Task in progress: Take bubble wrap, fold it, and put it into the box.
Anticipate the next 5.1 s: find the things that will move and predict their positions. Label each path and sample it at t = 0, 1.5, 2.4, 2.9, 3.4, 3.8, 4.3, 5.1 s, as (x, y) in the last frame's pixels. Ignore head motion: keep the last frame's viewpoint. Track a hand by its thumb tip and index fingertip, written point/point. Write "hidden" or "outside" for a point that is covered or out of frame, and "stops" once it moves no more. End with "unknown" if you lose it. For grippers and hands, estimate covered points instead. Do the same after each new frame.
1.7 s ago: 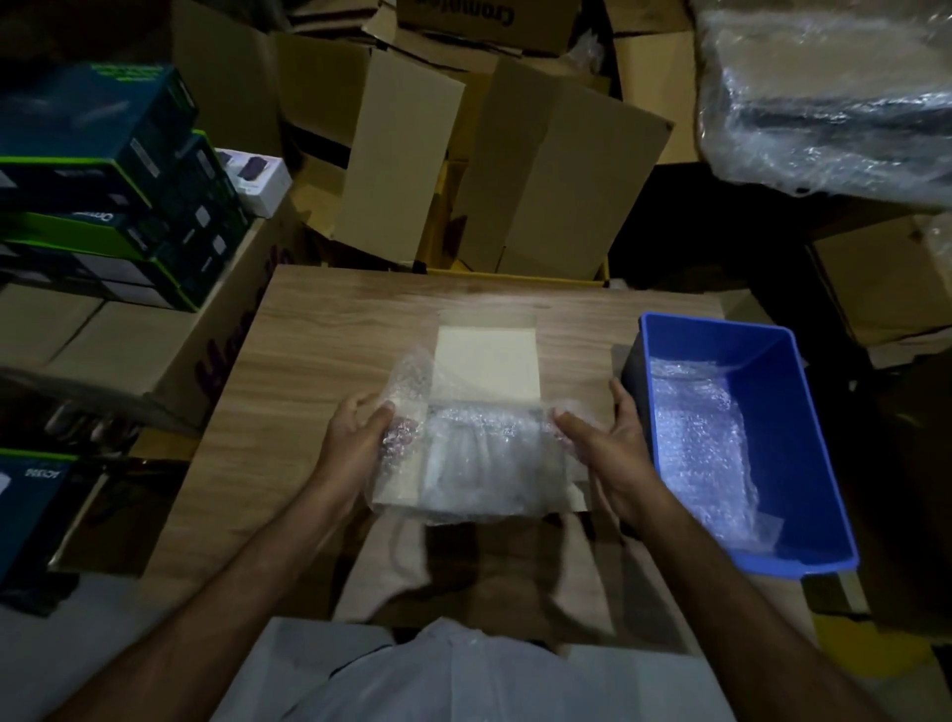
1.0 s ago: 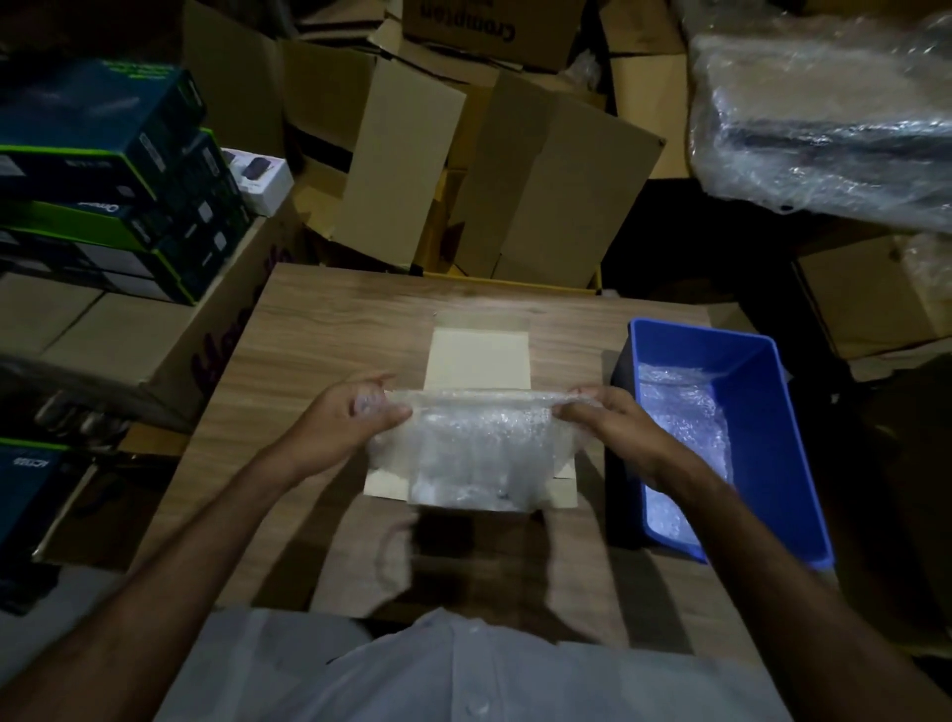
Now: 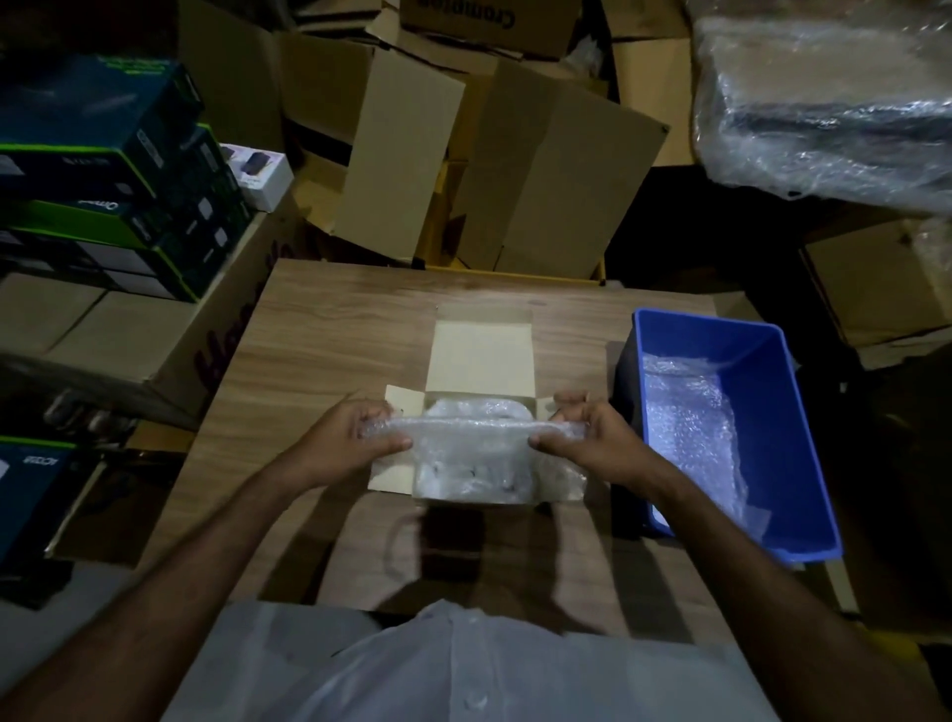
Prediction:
bubble wrap sheet: (695, 438) (695, 438) (695, 438) (695, 438) (695, 438) (695, 438) (695, 438) (675, 430)
left hand: (413, 441)/(401, 435) (419, 493)/(419, 492) (439, 459)/(444, 415) (439, 451)/(464, 400) (445, 453)/(471, 397) (458, 461)/(470, 402) (583, 438)/(574, 387) (653, 442)/(663, 397)
right hand: (530, 439)/(541, 430) (513, 491)/(520, 493) (535, 478)/(506, 447) (519, 461)/(504, 395) (486, 492)/(497, 403) (484, 488)/(497, 405) (628, 445)/(650, 395) (688, 470)/(682, 474)

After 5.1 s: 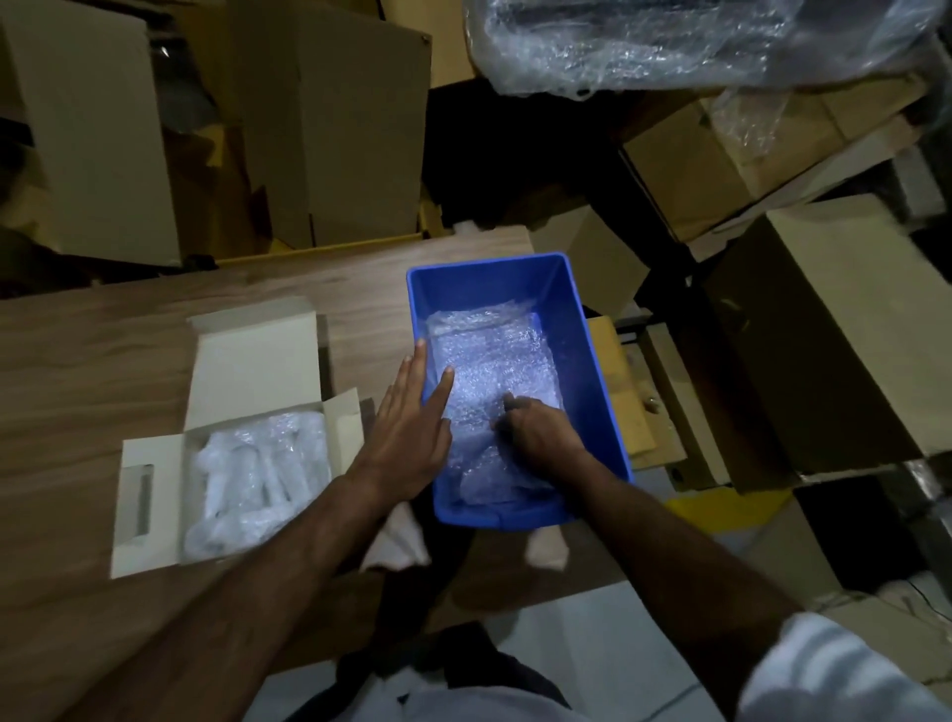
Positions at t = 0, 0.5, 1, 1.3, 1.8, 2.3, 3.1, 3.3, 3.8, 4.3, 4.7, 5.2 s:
bubble wrap sheet: (488, 390) (487, 397) (489, 397) (490, 412) (299, 458) (223, 507) (161, 518) (96, 516) (170, 499) (194, 502) (218, 493) (236, 487)
left hand: (442, 422)/(447, 367) (444, 423)/(446, 363) (458, 403)/(444, 334) (449, 376)/(471, 343) (244, 372)/(261, 365) (156, 505)/(156, 513) (118, 514)/(107, 487) (8, 489)/(55, 477) (113, 487)/(94, 427) (151, 540)/(150, 448) (184, 531)/(157, 436) (214, 514)/(186, 449)
right hand: (503, 431)/(502, 435) (518, 417)/(507, 396) (533, 397)/(522, 380) (508, 401)/(518, 349) (352, 350)/(371, 309) (259, 470)/(234, 492) (221, 489)/(232, 479) (186, 460)/(201, 463) (221, 493)/(267, 377) (257, 456)/(267, 409) (278, 484)/(274, 427) (299, 507)/(293, 442)

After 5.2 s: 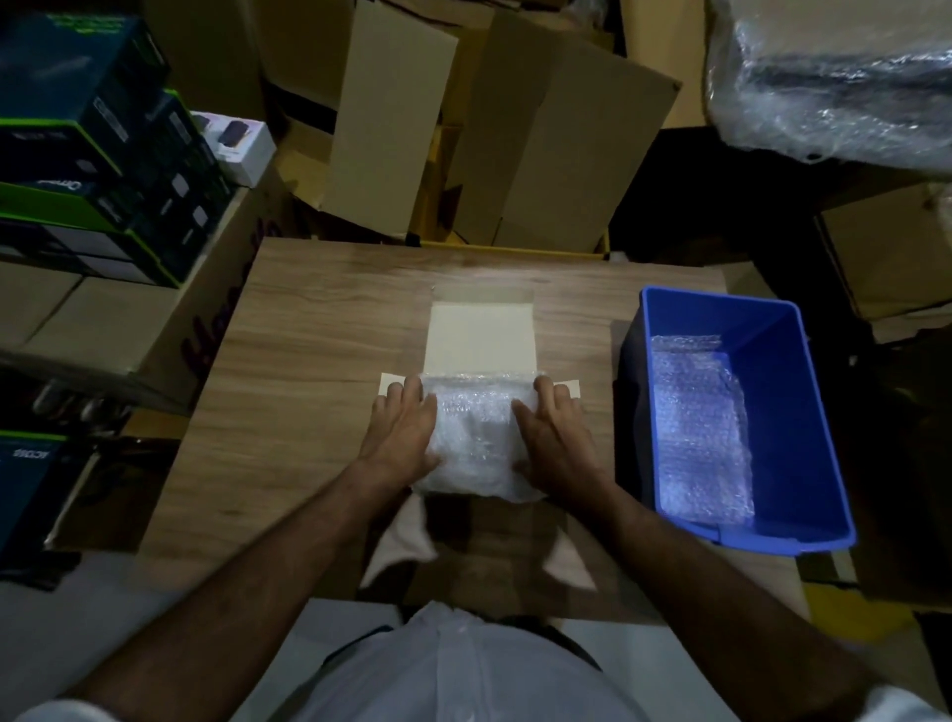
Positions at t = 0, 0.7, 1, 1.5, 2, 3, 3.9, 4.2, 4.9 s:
bubble wrap sheet: (701, 432) (701, 432) (701, 432) (701, 432) (701, 432) (691, 407) (638, 337) (535, 364) (474, 380)
left hand: (448, 454)/(434, 393) (464, 435)/(461, 385) (469, 436)/(464, 385) (487, 445)/(470, 384) (497, 434)/(494, 370) (693, 437)/(681, 379) (630, 318)/(600, 302) (523, 343)/(451, 280) (456, 383)/(444, 358)
right hand: (517, 469)/(521, 412) (510, 456)/(508, 379) (498, 475)/(499, 388) (488, 473)/(499, 391) (538, 428)/(546, 373) (716, 446)/(701, 431) (707, 329)/(692, 349) (570, 367)/(615, 314) (514, 368)/(523, 375)

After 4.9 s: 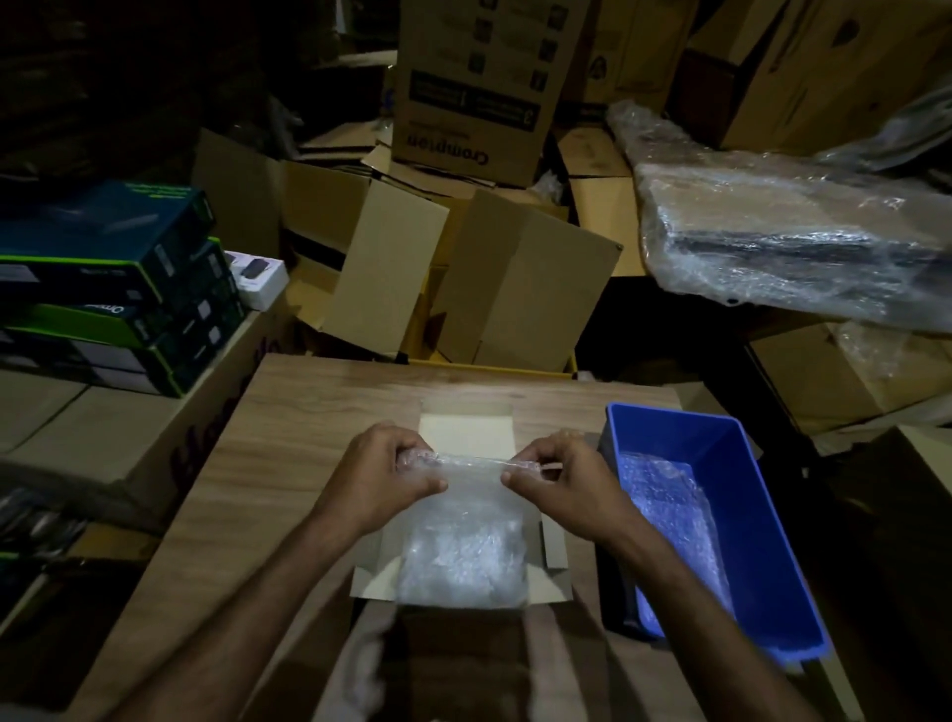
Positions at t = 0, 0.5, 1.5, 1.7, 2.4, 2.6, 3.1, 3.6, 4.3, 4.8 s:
bubble wrap sheet: (467, 484) (475, 464) (479, 473) (484, 460) (459, 542) stops
left hand: (451, 486)/(441, 463) (447, 438)/(450, 432) (463, 511)/(456, 449) (463, 470)/(458, 423) (443, 572)/(426, 495) (440, 576)/(425, 496) (440, 565)/(450, 490) (460, 557)/(457, 494) (442, 576)/(454, 495) (451, 579)/(449, 496)
right hand: (503, 472)/(511, 479) (509, 466)/(516, 443) (505, 513)/(514, 453) (511, 483)/(522, 435) (484, 569)/(499, 490) (491, 571)/(501, 494) (486, 571)/(478, 499) (483, 587)/(481, 490) (493, 597)/(482, 497) (488, 578)/(484, 493)

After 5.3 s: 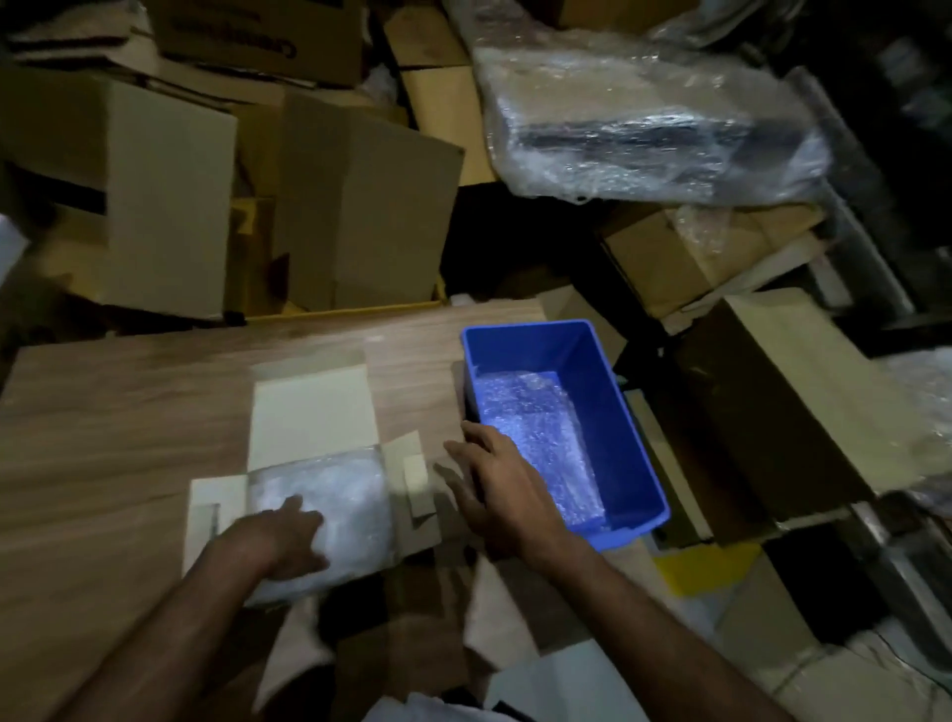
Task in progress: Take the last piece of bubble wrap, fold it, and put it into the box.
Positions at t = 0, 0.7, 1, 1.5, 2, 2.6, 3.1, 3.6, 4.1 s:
bubble wrap sheet: (544, 439) (528, 440) (524, 443) (539, 431) (467, 450) (291, 505) (309, 518) (305, 519) (330, 516)
left hand: (335, 546)/(323, 504) (526, 466)/(513, 431) (524, 451)/(524, 409) (526, 489)/(528, 405) (417, 409)/(450, 375) (208, 436)/(233, 459) (215, 490)/(194, 432) (228, 504)/(236, 499) (260, 524)/(202, 449)
right hand: (454, 477)/(449, 438) (555, 488)/(539, 449) (554, 472)/(540, 464) (568, 438)/(569, 438) (496, 425)/(489, 413) (360, 418)/(314, 458) (357, 475)/(352, 431) (360, 489)/(373, 492) (378, 478)/(407, 433)

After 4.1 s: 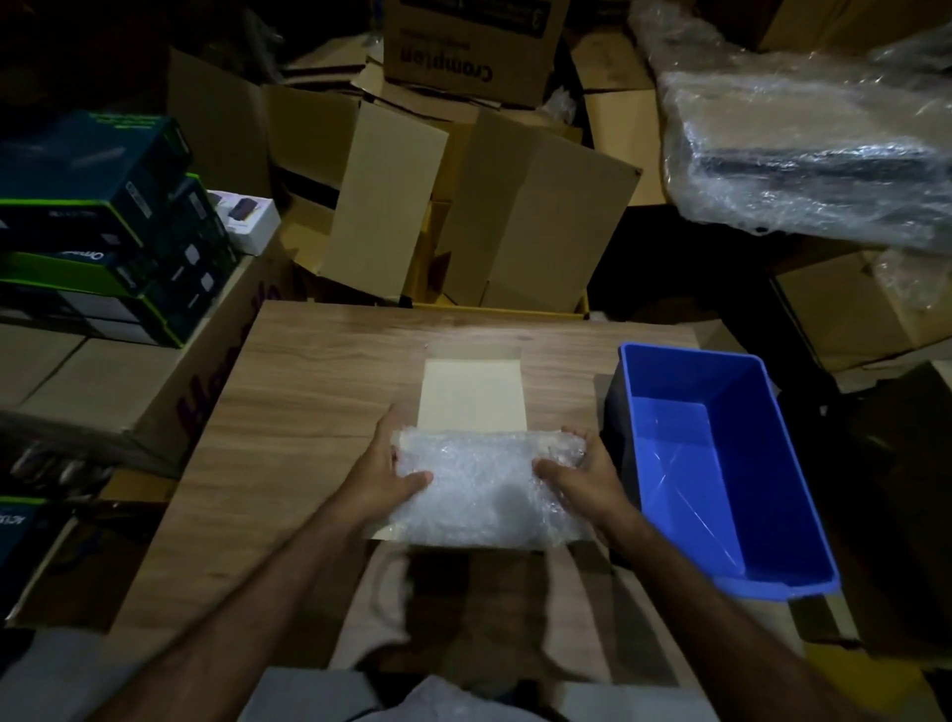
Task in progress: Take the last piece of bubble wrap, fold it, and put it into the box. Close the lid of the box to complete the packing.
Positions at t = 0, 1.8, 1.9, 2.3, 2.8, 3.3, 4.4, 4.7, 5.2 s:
left hand: (432, 476)/(396, 403) (446, 499)/(441, 445) (443, 495)/(440, 445) (442, 484)/(458, 426) (462, 492)/(458, 430) (466, 517)/(452, 449) (446, 491)/(435, 445) (448, 500)/(439, 479) (452, 464)/(451, 408)
right hand: (536, 463)/(564, 429) (473, 529)/(495, 447) (474, 530)/(494, 441) (521, 501)/(499, 436) (503, 500)/(493, 433) (512, 512)/(493, 443) (492, 507)/(501, 459) (490, 511)/(488, 486) (487, 449)/(497, 398)

